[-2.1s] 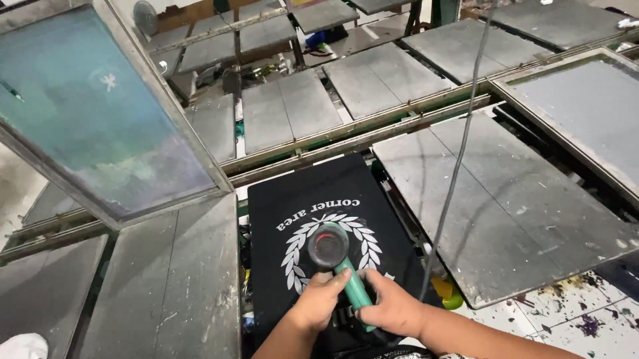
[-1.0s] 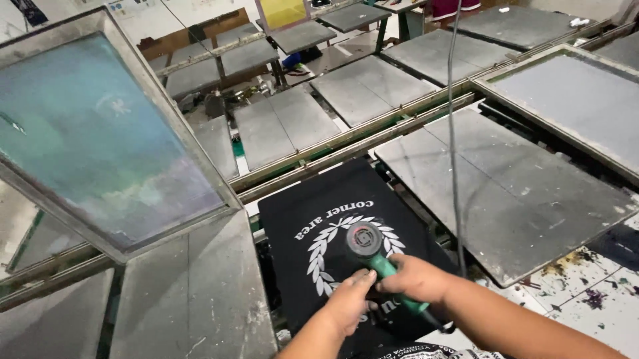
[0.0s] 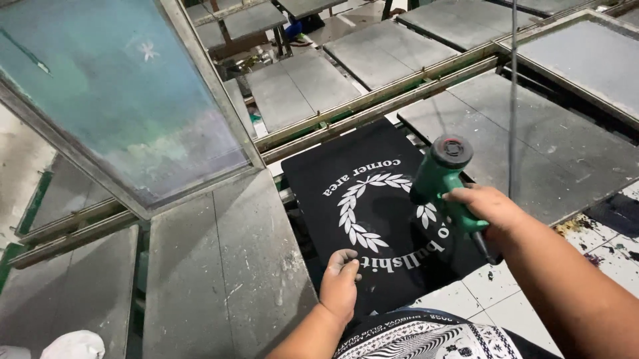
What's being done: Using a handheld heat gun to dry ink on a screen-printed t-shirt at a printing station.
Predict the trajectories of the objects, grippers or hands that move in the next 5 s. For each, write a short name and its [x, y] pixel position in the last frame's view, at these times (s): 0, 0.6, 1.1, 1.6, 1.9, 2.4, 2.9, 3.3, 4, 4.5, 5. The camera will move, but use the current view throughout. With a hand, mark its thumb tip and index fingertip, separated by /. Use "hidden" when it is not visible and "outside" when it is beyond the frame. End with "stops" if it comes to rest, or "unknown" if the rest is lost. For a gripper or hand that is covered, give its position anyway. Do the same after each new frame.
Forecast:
green heat gun: [446, 179] [452, 183] [456, 166] [457, 154] [450, 155] [451, 143] [449, 159] [437, 171] [441, 162] [434, 150] [435, 158]
left hand: [354, 262]/[357, 255] [360, 269]/[360, 261] [399, 245]/[401, 242] [430, 216]/[427, 215] [444, 224]/[437, 227] [442, 231]/[437, 232] [420, 240]/[418, 240] [405, 252]/[402, 251] [391, 247]/[391, 243] [389, 246]/[391, 241] [391, 250]/[389, 246]
right hand: [446, 198]/[446, 197] [452, 201]/[454, 203] [462, 184]/[459, 182] [476, 168]/[473, 168] [471, 170]/[469, 167] [467, 157]/[461, 161] [462, 174]/[461, 180] [451, 187]/[448, 191] [449, 169]/[444, 178] [446, 165]/[441, 166] [445, 168]/[443, 172]

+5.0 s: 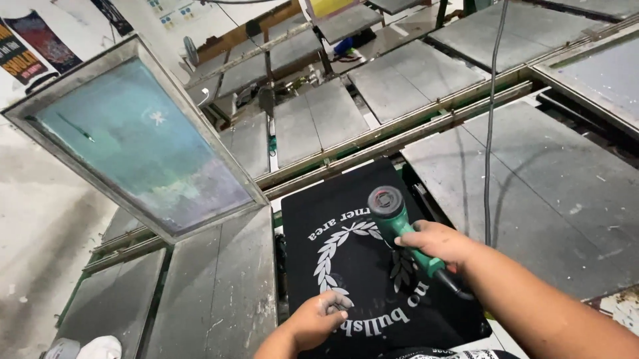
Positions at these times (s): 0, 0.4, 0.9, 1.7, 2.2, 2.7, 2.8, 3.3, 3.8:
green heat gun: [395, 222] [392, 229] [384, 222] [360, 243] [351, 255] [351, 259] [363, 256] [419, 252] [412, 265]
left hand: [345, 314]/[348, 308] [338, 308]/[344, 301] [316, 318]/[324, 313] [307, 325]/[317, 320] [287, 330]/[298, 323] [315, 319]/[326, 313] [324, 316]/[333, 311] [398, 298]/[404, 290] [362, 275]/[404, 282]
right hand: [397, 238]/[410, 236] [403, 243]/[408, 249] [399, 235]/[405, 243] [371, 254]/[377, 256] [359, 270]/[378, 257] [362, 278]/[382, 257] [373, 272]/[384, 255] [424, 271]/[419, 264] [432, 298]/[429, 282]

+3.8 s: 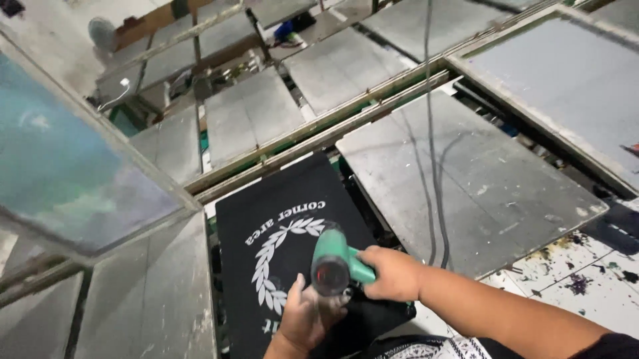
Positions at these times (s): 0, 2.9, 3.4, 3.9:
green heat gun: [339, 263] outside outside outside
right hand: [365, 289]/[363, 273] outside outside outside

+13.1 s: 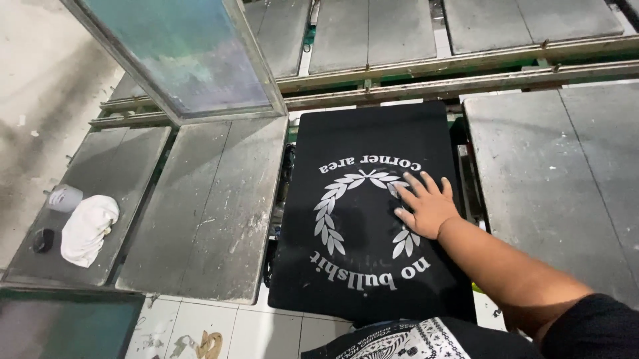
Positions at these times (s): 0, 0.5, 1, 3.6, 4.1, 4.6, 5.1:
right hand: [397, 212]/[397, 188] [394, 220]/[397, 198] [397, 240]/[398, 209] [411, 256]/[422, 231] outside outside outside

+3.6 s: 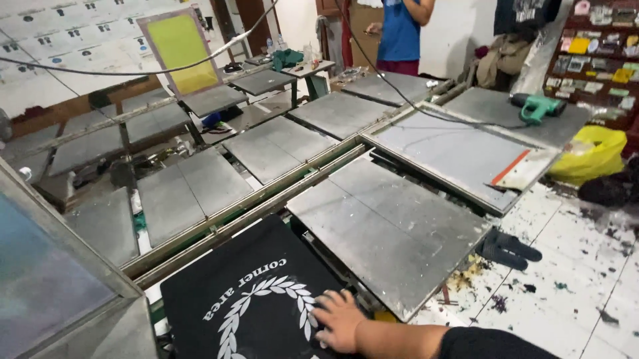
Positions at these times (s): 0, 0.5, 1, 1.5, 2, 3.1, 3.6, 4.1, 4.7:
gray-inked printing screen with squeegee: [454, 152] [454, 152] [454, 152] [454, 152] [454, 152] [469, 152] [465, 154] [447, 198] [382, 299]
right hand: [316, 336]/[311, 311] [485, 317]/[502, 288] [583, 337]/[597, 312] [569, 218]/[572, 203] [569, 209]/[575, 207] [524, 149]/[522, 164] [517, 154]/[512, 166] [487, 183]/[478, 202] [420, 252]/[423, 265]

